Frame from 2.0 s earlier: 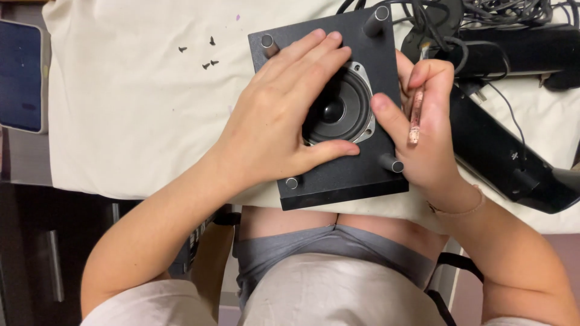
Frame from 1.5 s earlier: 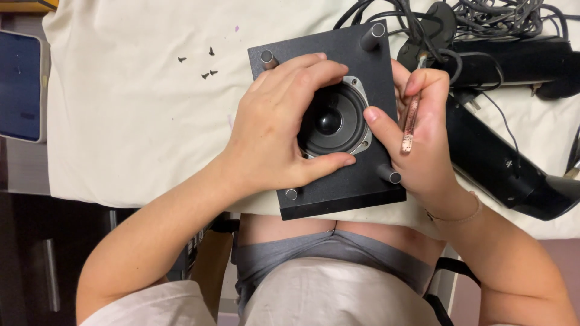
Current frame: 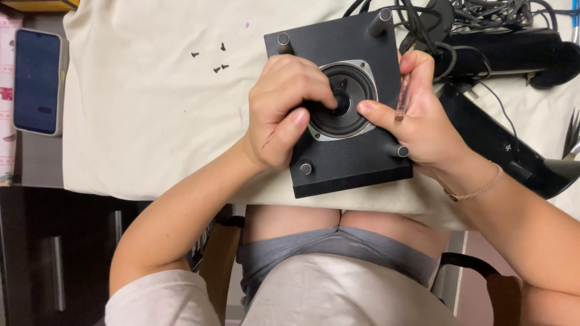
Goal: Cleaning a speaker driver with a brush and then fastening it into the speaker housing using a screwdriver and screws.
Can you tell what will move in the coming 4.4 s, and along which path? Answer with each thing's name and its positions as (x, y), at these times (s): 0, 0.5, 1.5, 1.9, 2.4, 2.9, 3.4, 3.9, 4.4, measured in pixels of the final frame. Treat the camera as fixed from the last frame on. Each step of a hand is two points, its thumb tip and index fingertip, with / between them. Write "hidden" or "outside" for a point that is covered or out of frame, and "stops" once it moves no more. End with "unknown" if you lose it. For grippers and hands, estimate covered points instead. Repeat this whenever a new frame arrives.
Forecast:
black speaker housing with driver: (337, 101) (340, 98) (350, 104) (349, 102) (337, 110) stops
small clear pink-handled brush: (403, 91) (412, 94) outside outside stops
yellow-handled screwdriver: hidden hidden hidden outside outside (544, 143) (317, 161) (312, 147) (291, 162)
small black screw: (217, 70) (217, 70) (217, 70) (217, 70) (217, 70) (215, 70) (210, 81) (202, 98) (193, 94)
left hand: (300, 112)/(331, 107) (290, 154)/(325, 126) (309, 145)/(331, 121) (295, 135)/(296, 93) (201, 123)/(178, 95) (215, 78)/(215, 68) (197, 81)/(192, 81) (193, 98)/(202, 86) (185, 96)/(205, 88)
right hand: (364, 104)/(399, 74) (384, 116)/(404, 71) outside outside outside unknown

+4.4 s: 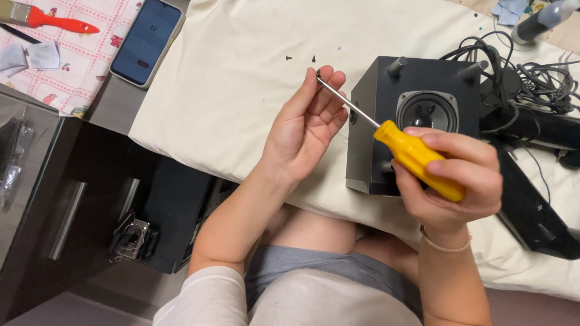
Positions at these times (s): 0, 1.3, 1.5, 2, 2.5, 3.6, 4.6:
yellow-handled screwdriver: (399, 143) (543, 132) (525, 139) (514, 139) (503, 121) (494, 129) (482, 133)
small black screw: (318, 74) (423, 133) (416, 145) (408, 143) (425, 137) hidden hidden
left hand: (313, 73)/(327, 72) (399, 149)/(400, 104) (382, 129)/(392, 123) (389, 134)/(397, 126) (398, 126)/(414, 116) (435, 147)/(449, 141) (427, 149)/(438, 145)
right hand: (397, 158)/(441, 163) outside/(572, 113) (576, 135)/(538, 132) (556, 136)/(534, 127) (476, 118)/(561, 83) (469, 121)/(554, 130) (462, 98)/outside

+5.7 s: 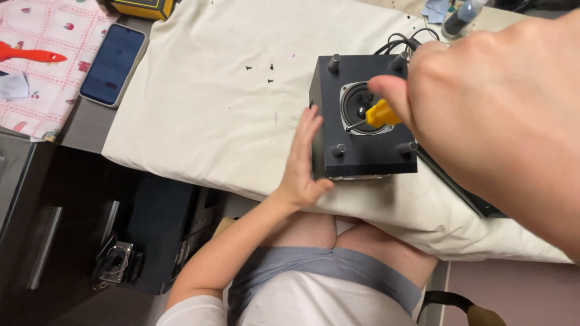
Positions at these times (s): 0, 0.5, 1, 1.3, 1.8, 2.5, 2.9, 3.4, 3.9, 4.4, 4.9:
black speaker housing with driver: (364, 116) (364, 117) (364, 114) (363, 113) (362, 112) (355, 110) (361, 113) (360, 110) (349, 112) stops
yellow-handled screwdriver: (381, 114) (382, 111) (391, 99) (395, 93) (383, 95) (382, 82) (386, 111) (395, 100) (389, 82) (398, 120) (384, 139)
small black screw: (346, 129) (346, 130) (346, 129) (344, 126) (342, 121) (341, 111) (341, 124) stops
small black screw: (248, 68) (248, 68) (248, 68) (248, 68) (248, 68) (248, 68) (248, 68) (248, 68) (246, 63) (268, 77) (300, 97)
left hand: (327, 175)/(313, 116) (350, 176)/(324, 125) (349, 176)/(323, 124) unknown
right hand: (377, 91)/(461, 90) (376, 90)/(462, 90) (394, 76)/(487, 66) (418, 93)/(454, 68) (395, 61)/(377, 61) (444, 23)/(418, 38) (393, 106)/(399, 83) (393, 93)/(472, 81) (360, 96)/(363, 109) (357, 87)/(360, 78) (333, 117)/(326, 108)

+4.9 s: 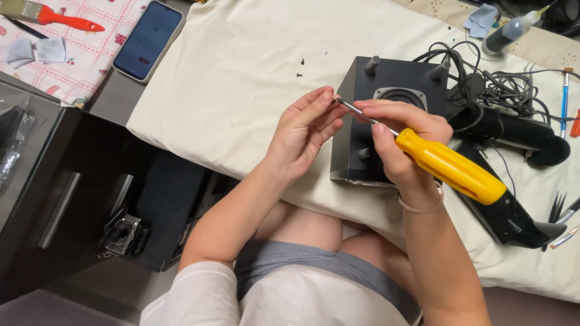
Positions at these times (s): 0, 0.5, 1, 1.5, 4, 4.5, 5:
yellow-handled screwdriver: (424, 152) (416, 153) (430, 134) (492, 107) hidden (428, 46) (432, 54)
small black screw: (337, 98) (332, 99) (339, 96) (390, 82) hidden hidden (393, 86)
left hand: (326, 96)/(332, 91) (323, 94)/(329, 92) (331, 97)/(337, 91) (346, 107)/(354, 99) (405, 75)/(407, 77) (395, 86)/(407, 73) (368, 170)/(368, 116)
right hand: (374, 123)/(367, 112) (365, 127)/(358, 116) (372, 106)/(363, 102) (441, 76)/(427, 87) unknown

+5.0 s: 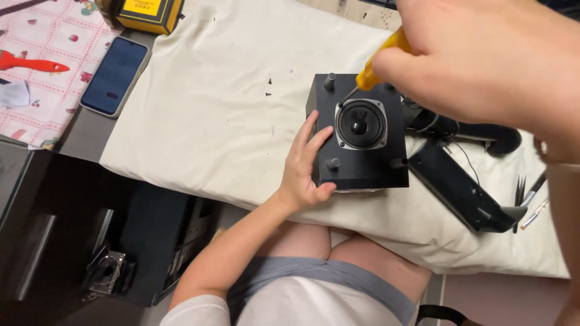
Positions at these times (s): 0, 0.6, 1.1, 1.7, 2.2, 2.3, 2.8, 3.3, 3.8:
yellow-handled screwdriver: (373, 72) (371, 68) (366, 66) (367, 72) (355, 63) (367, 30) (372, 66) (372, 70) (372, 73)
small black screw: (341, 105) (336, 107) (337, 107) (336, 104) (333, 100) (331, 97) (335, 98) hidden hidden
left hand: (337, 181)/(331, 130) (331, 181)/(329, 132) (331, 180)/(331, 131) (332, 178)/(330, 129) (331, 176)/(330, 128) (331, 177)/(329, 129) (314, 136)/(319, 118) (370, 86)/(367, 59) (368, 102)/(374, 72)
right hand: (390, 45)/(418, 45) (388, 55)/(402, 30) (377, 39)/(373, 19) (355, 40)/(394, 47) outside outside (398, 13)/(401, 13) (364, 28)/(444, 40) (357, 44)/(435, 38)

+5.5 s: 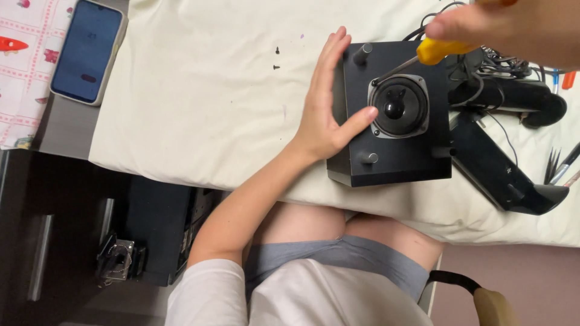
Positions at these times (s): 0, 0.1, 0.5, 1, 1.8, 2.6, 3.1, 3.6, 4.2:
black speaker housing with driver: (394, 112) (391, 111) (386, 113) (380, 116) (375, 109) (377, 112) (380, 116) (375, 113) (375, 115)
yellow-handled screwdriver: (440, 49) (442, 51) (456, 61) (427, 60) (434, 62) (411, 81) (432, 78) (440, 79) (457, 84)
small black screw: (375, 83) (375, 84) (375, 86) (364, 84) (366, 81) (362, 81) stops
left hand: (374, 103)/(348, 40) (371, 112)/(346, 38) (366, 112)/(340, 42) (360, 109)/(335, 42) (359, 106)/(333, 40) (361, 109)/(335, 42) (360, 109)/(334, 43) (351, 108)/(331, 45) (291, 65)/(292, 26)

